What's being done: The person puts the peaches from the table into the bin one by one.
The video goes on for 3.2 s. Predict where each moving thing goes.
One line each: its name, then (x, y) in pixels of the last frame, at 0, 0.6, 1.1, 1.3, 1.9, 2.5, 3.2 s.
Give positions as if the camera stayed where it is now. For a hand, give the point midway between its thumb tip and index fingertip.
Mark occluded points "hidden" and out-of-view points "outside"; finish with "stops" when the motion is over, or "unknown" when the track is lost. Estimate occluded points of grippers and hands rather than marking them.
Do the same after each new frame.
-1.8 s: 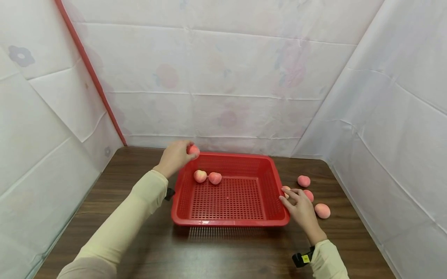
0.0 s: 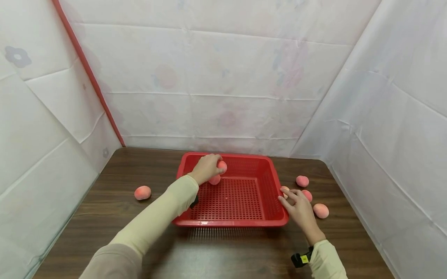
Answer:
red-pink peach: (221, 167) (225, 174) (224, 179) stops
left hand: (217, 165) (221, 172) (221, 177) (220, 177) (219, 176) (217, 173) (214, 164)

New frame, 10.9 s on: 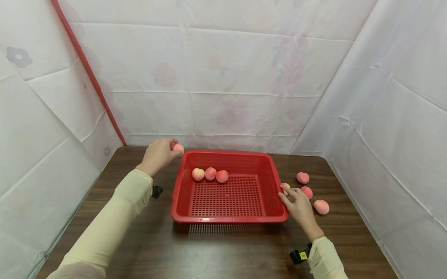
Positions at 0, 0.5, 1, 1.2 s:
pink peach: (178, 150) (189, 147) (199, 146) (203, 147)
left hand: (173, 149) (183, 144) (195, 145) (199, 146)

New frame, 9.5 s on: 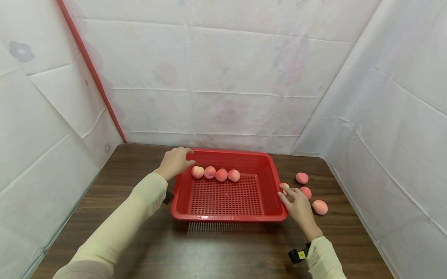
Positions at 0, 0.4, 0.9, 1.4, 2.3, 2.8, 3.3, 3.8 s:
left hand: (187, 158) (181, 160) (177, 164) (176, 165) stops
right hand: (274, 191) (274, 191) (274, 191) (274, 190) (275, 190) (275, 190) (282, 189) (298, 185)

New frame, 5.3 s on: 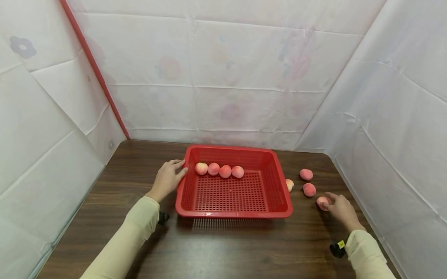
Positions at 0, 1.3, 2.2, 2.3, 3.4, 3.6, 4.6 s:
pale orange-pink peach: (324, 203) (324, 202) (323, 195) (324, 194) (323, 180) (321, 176) (307, 163)
right hand: (319, 200) (319, 201) (319, 194) (319, 193) (318, 178) (316, 175) (303, 162)

